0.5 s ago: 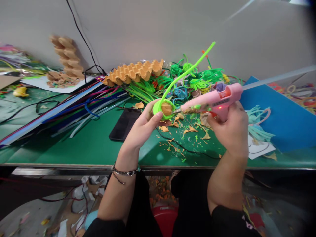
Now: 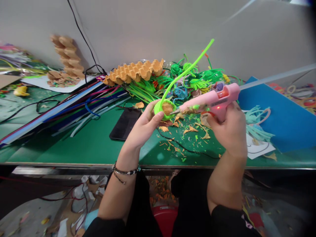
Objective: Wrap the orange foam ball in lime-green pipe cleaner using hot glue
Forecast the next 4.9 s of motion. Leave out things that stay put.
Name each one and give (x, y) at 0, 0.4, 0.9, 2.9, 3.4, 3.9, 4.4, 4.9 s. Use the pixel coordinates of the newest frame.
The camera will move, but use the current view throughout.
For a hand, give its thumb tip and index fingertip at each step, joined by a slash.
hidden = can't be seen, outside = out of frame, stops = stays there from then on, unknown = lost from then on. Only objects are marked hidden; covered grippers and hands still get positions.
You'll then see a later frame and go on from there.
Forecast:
orange ball wrapped in lime-green pipe cleaner: (165, 109) (166, 110) (168, 113) (168, 110) (169, 110) (170, 113) (173, 118) (172, 119)
pink hot glue gun: (215, 100) (214, 100) (214, 99) (204, 116) stops
left hand: (166, 111)/(165, 103) (166, 112)/(166, 103) (169, 115)/(168, 106) (169, 111)/(168, 105) (171, 112)/(169, 105) (175, 121)/(172, 106) (180, 127)/(178, 110) (175, 128)/(177, 113)
right hand: (209, 113)/(210, 103) (208, 113)/(210, 98) (206, 111)/(210, 95) unknown

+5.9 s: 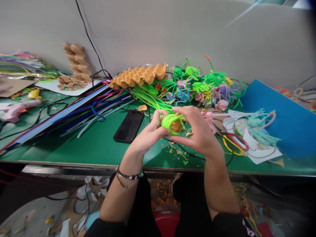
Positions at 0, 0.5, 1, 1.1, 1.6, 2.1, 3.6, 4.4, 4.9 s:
orange ball wrapped in lime-green pipe cleaner: (173, 124) (172, 125) (171, 124) (171, 124) (170, 124) (171, 125) (183, 132) (177, 133) (176, 130)
left hand: (169, 133)/(166, 117) (170, 130)/(168, 113) (168, 132)/(170, 112) (168, 132)/(170, 111) (168, 133)/(170, 112) (170, 136)/(171, 114) (172, 122)/(172, 123) (166, 111)/(175, 122) (175, 124)/(180, 122)
right hand: (169, 138)/(170, 111) (172, 135)/(169, 115) (178, 131)/(178, 115) (183, 124)/(183, 122) (178, 124)/(186, 130) (181, 124)/(187, 129) (196, 117)/(189, 118) (193, 117)/(185, 119) (186, 123)/(181, 123)

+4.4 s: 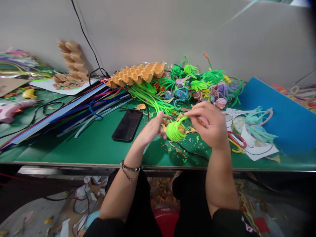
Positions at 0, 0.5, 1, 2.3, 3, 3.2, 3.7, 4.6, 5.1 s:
orange ball wrapped in lime-green pipe cleaner: (176, 131) (175, 128) (174, 125) (176, 124) (175, 125) (175, 125) stops
left hand: (165, 109)/(174, 120) (173, 122)/(179, 121) (176, 126)/(180, 116) (171, 134)/(181, 116) (173, 136)/(180, 117) (175, 135)/(178, 116) unknown
right hand: (191, 115)/(184, 117) (184, 121)/(179, 121) (179, 122)/(183, 125) (184, 123)/(188, 124) (182, 119)/(186, 124) (181, 125)/(182, 115) (173, 134)/(165, 116) (181, 124)/(183, 125) (176, 125)/(177, 128)

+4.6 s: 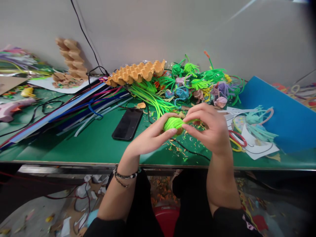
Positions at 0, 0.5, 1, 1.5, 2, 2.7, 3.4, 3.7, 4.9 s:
orange ball wrapped in lime-green pipe cleaner: (174, 126) (173, 124) (171, 122) (170, 118) (173, 123) (173, 120) (173, 119) (173, 120) (173, 124)
left hand: (179, 128)/(183, 118) (172, 127)/(180, 118) (167, 125)/(173, 116) (166, 123)/(167, 113) (168, 125)/(172, 112) (169, 126)/(176, 108) (170, 130)/(175, 109) (170, 130)/(175, 111) (169, 128)/(177, 115)
right hand: (182, 123)/(184, 123) (177, 123)/(178, 126) (184, 120)/(178, 122) (170, 133)/(173, 113) (169, 132)/(166, 113) (179, 124)/(176, 109) (179, 118)/(187, 124) (179, 118)/(187, 127) (171, 135)/(170, 116)

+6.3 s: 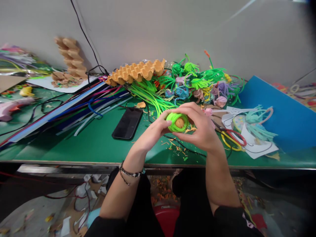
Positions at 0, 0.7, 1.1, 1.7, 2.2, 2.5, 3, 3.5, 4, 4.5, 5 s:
orange ball wrapped in lime-green pipe cleaner: (178, 122) (176, 123) (174, 120) (175, 118) (173, 125) (173, 123) (175, 124) (176, 121) (166, 115) (169, 118) (176, 129)
scissors with red and yellow handles: (226, 134) (226, 134) (226, 134) (226, 134) (226, 134) (226, 134) (226, 134) (226, 134) (226, 134) (226, 134) (238, 136)
left hand: (173, 122)/(179, 112) (171, 125)/(178, 113) (173, 126)/(175, 112) (181, 126)/(174, 111) (175, 127)/(167, 111) (175, 127)/(168, 111) (178, 132)/(177, 116) (184, 133)/(177, 107) (157, 111)/(164, 103) (164, 113)/(171, 115) (172, 128)/(175, 123)
right hand: (172, 131)/(169, 113) (176, 128)/(174, 113) (181, 118)/(184, 122) (183, 116)/(191, 122) (181, 120)/(182, 124) (182, 123)/(190, 128) (184, 123)/(190, 127) (193, 103)/(185, 105) (205, 108)/(205, 120) (234, 138)/(233, 136) unknown

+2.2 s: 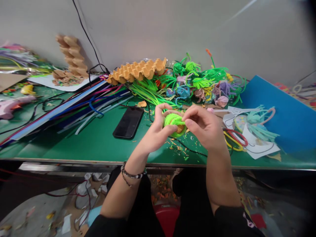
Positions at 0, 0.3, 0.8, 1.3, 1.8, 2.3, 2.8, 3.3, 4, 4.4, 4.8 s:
orange ball wrapped in lime-green pipe cleaner: (175, 124) (175, 123) (177, 124) (179, 120) (168, 114) (170, 118) (177, 129) (178, 132) (170, 128) (167, 129) (170, 125)
scissors with red and yellow handles: (228, 135) (228, 135) (228, 135) (228, 135) (228, 135) (228, 135) (241, 136) (252, 137) (222, 173) hidden (168, 161)
left hand: (177, 127)/(169, 110) (177, 127)/(170, 110) (180, 131)/(179, 115) (186, 133)/(180, 107) (159, 110)/(166, 102) (166, 113)/(172, 114) (173, 128)/(177, 122) (174, 125)/(182, 125) (169, 125)/(173, 120) (164, 126)/(167, 121) (169, 125)/(170, 119)
right hand: (183, 119)/(185, 123) (184, 123)/(192, 127) (186, 123)/(193, 127) (195, 103)/(187, 104) (208, 108)/(207, 120) (236, 139)/(235, 136) unknown

